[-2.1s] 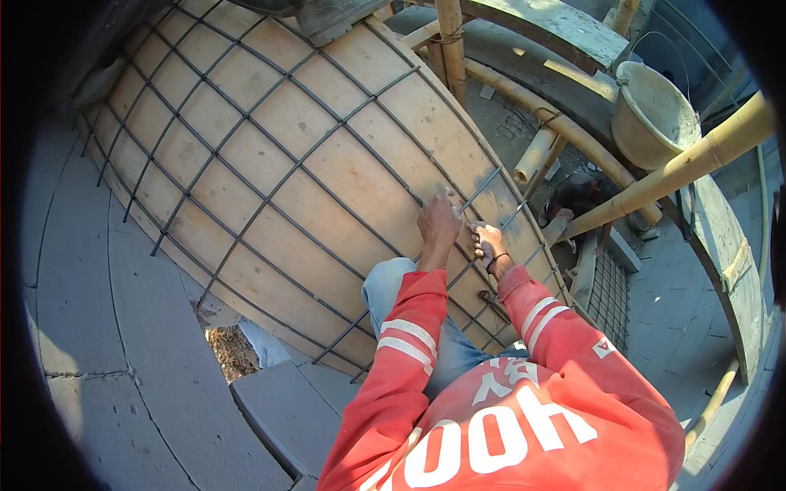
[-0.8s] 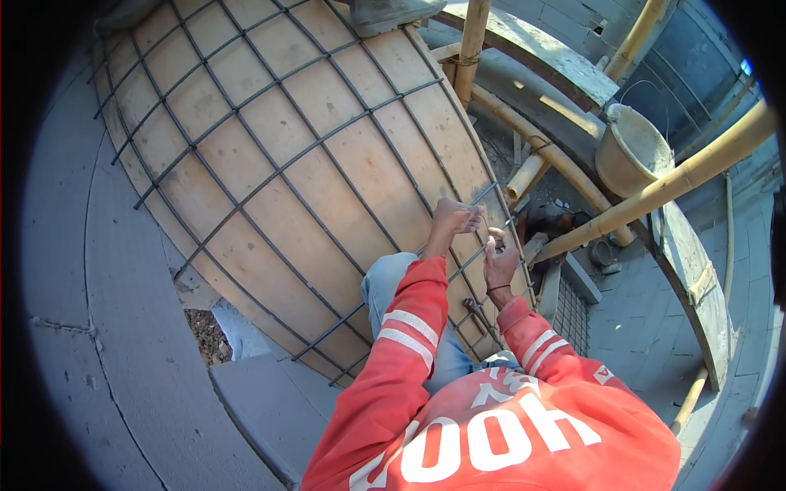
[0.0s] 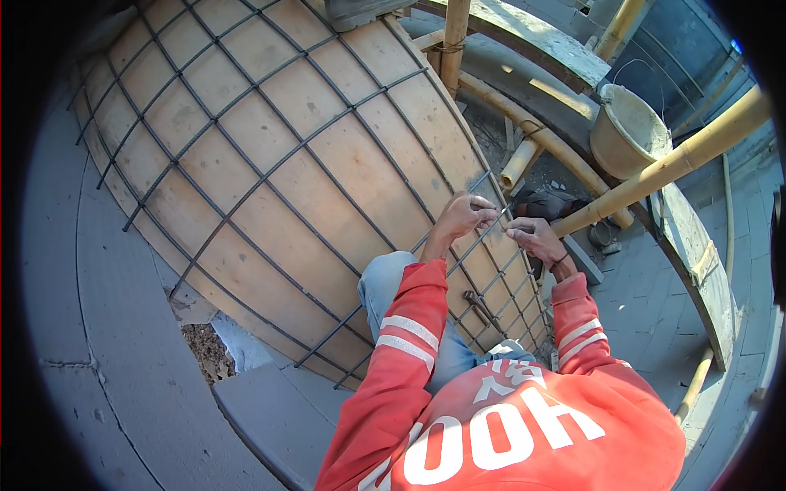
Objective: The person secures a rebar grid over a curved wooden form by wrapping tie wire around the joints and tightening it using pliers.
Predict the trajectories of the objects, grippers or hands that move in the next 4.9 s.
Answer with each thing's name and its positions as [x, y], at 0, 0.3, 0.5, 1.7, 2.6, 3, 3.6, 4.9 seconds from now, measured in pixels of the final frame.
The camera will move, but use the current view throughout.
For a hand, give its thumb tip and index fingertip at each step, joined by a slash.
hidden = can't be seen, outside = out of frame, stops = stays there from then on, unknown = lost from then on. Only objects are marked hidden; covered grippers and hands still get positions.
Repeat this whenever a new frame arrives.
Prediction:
short piece of thin tie wire: [502, 222] [486, 226] [471, 226] [462, 225] hidden hidden hidden [474, 199]
left hand: [495, 209]/[496, 207] [486, 215]/[485, 214] [465, 200]/[458, 194] [452, 222]/[443, 216] [460, 224]/[446, 221] [460, 221]/[449, 219] [458, 218]/[448, 212] [464, 193]/[476, 181]
right hand: [508, 229]/[507, 231] [497, 238]/[491, 236] [477, 238]/[474, 238] [466, 221]/[465, 215] [460, 218]/[459, 218] [457, 217]/[456, 220] [459, 215]/[458, 217] [470, 211]/[473, 216]

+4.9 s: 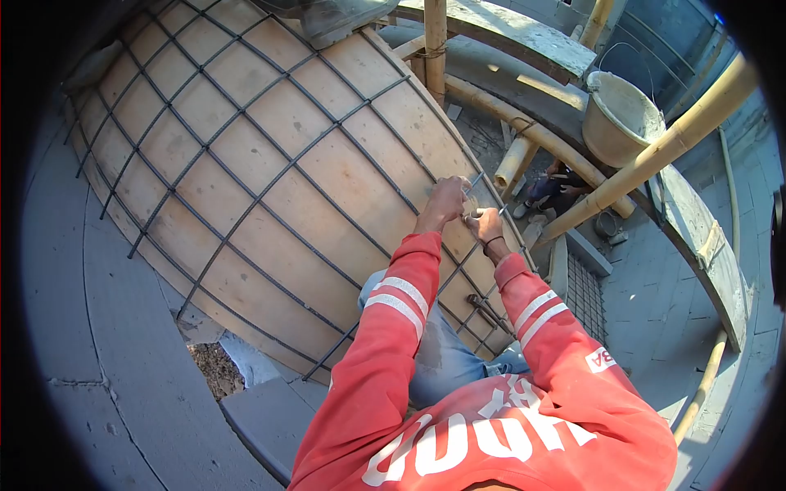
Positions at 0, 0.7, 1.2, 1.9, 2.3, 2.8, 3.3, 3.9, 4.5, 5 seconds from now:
short piece of thin tie wire: [468, 203] [466, 196] [465, 201] hidden hidden [471, 220] [485, 240] [476, 264] [468, 217] [470, 213]
left hand: [457, 197]/[468, 184] [460, 198]/[461, 190] [460, 194]/[456, 167] [463, 203]/[466, 201] [461, 204]/[467, 206] [460, 212]/[463, 209] [454, 205]/[461, 203] [457, 202]/[463, 207] [483, 238]/[470, 221] [490, 230]/[473, 220]
right hand: [466, 214]/[469, 219] [468, 198]/[467, 196] [471, 205]/[470, 200] [459, 198]/[464, 193] [455, 197]/[456, 194] [470, 213]/[473, 218] [492, 242]/[491, 246] [470, 305]/[475, 288] [474, 265]/[472, 258] [505, 267]/[500, 276]

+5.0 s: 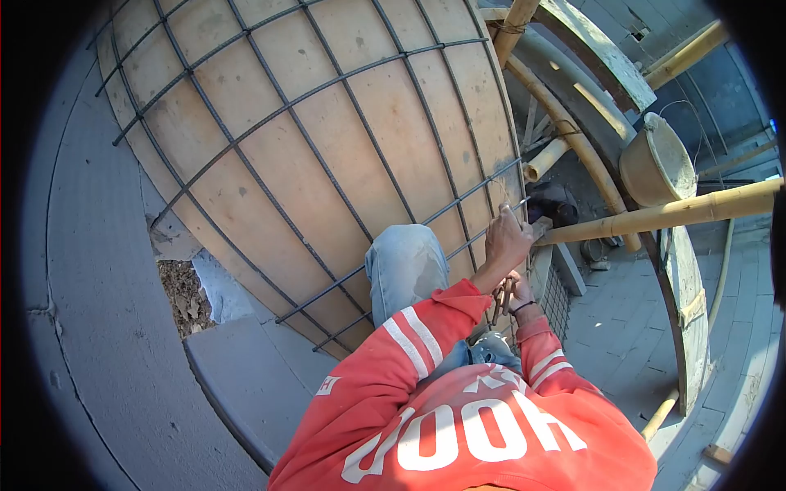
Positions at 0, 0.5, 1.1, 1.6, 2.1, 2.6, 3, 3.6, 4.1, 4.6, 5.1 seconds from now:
long metal pliers: [502, 297] [505, 264] [508, 206] [502, 192] [498, 190] [498, 196] [507, 198] [509, 203] [517, 207] [521, 197] [515, 201]
left hand: [520, 217]/[504, 202] [541, 213]/[542, 208] [546, 219]/[548, 216] [552, 221]/[551, 213] [554, 225]/[552, 221] [547, 220]/[550, 206] [518, 203]/[511, 197] [522, 210]/[498, 201] [525, 220]/[514, 210] [529, 220]/[525, 212] [528, 220]/[522, 219]
right hand: [512, 257]/[504, 264] [513, 231]/[521, 216] unknown

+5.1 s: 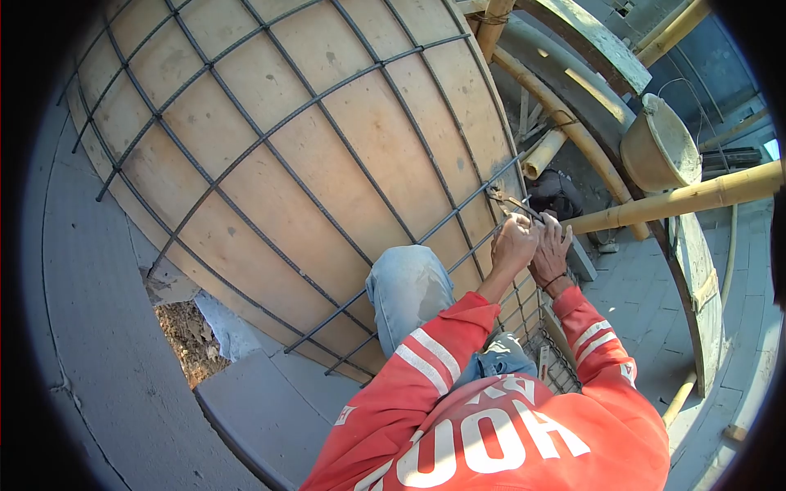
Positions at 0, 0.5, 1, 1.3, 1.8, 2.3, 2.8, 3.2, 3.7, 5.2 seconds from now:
long metal pliers: [516, 206] [555, 209] [519, 202] [523, 203] [519, 199] [526, 190] [500, 232] [512, 216] stops
left hand: [531, 224]/[524, 223] [515, 201]/[501, 172] [367, 147]/[345, 114] [371, 146]/[346, 113] [373, 151]/[346, 115] [368, 152]/[349, 112] stops
right hand: [533, 241]/[539, 219] [566, 242]/[571, 222] [548, 233]/[534, 222] [556, 228]/[539, 221] [550, 225]/[549, 202] [556, 206]/[547, 195] [498, 262]/[499, 251] [529, 245]/[531, 235] [536, 252]/[548, 227] [523, 240]/[523, 252]

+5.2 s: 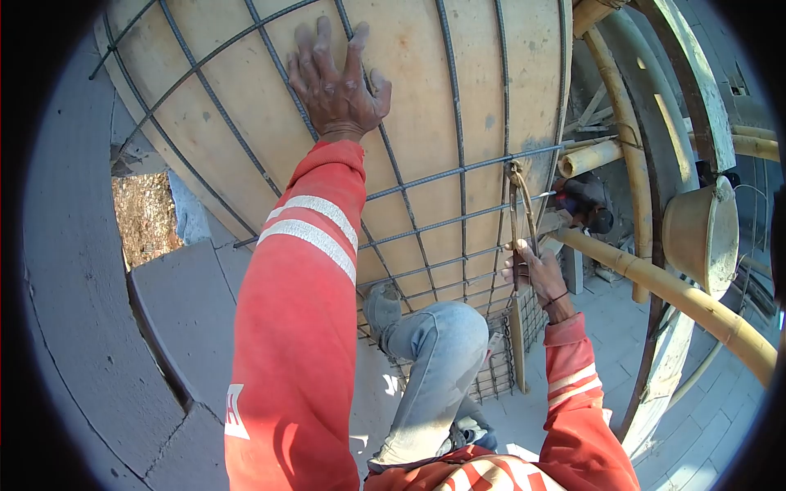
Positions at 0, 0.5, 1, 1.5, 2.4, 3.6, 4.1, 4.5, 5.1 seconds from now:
long metal pliers: [522, 211] [505, 217] [505, 211] [517, 212] [517, 209] [529, 426] outside outside [555, 474]
right hand: [520, 237]/[513, 249] [505, 247]/[493, 242] [494, 251]/[485, 258] [509, 252]/[507, 262] [543, 243]/[523, 251] [500, 435]/[511, 421] [524, 467]/[515, 464] [509, 462]/[502, 447] [529, 453]/[530, 444]

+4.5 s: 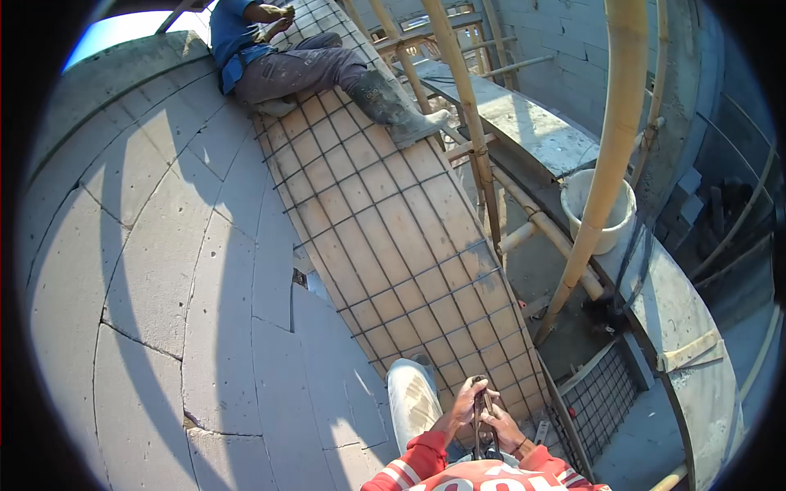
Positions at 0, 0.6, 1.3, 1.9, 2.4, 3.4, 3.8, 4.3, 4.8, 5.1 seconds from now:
long metal pliers: [484, 423] [512, 404] [568, 409] [697, 399] stops
left hand: [482, 378]/[486, 378] [512, 386]/[509, 390] [494, 389]/[493, 388] [447, 395]/[453, 399] [463, 396]/[470, 395] [474, 401]/[478, 401] [470, 399]/[476, 402] [491, 404]/[494, 401] [506, 408]/[506, 407] [510, 393]/[511, 393]
right hand: [482, 411]/[477, 404] [507, 412]/[514, 414] [560, 409]/[559, 418] [697, 401]/[700, 396] [599, 399]/[598, 396] [505, 434]/[499, 440] [500, 432]/[496, 435] [515, 433]/[511, 434] [524, 431]/[520, 429] [522, 423]/[517, 420]

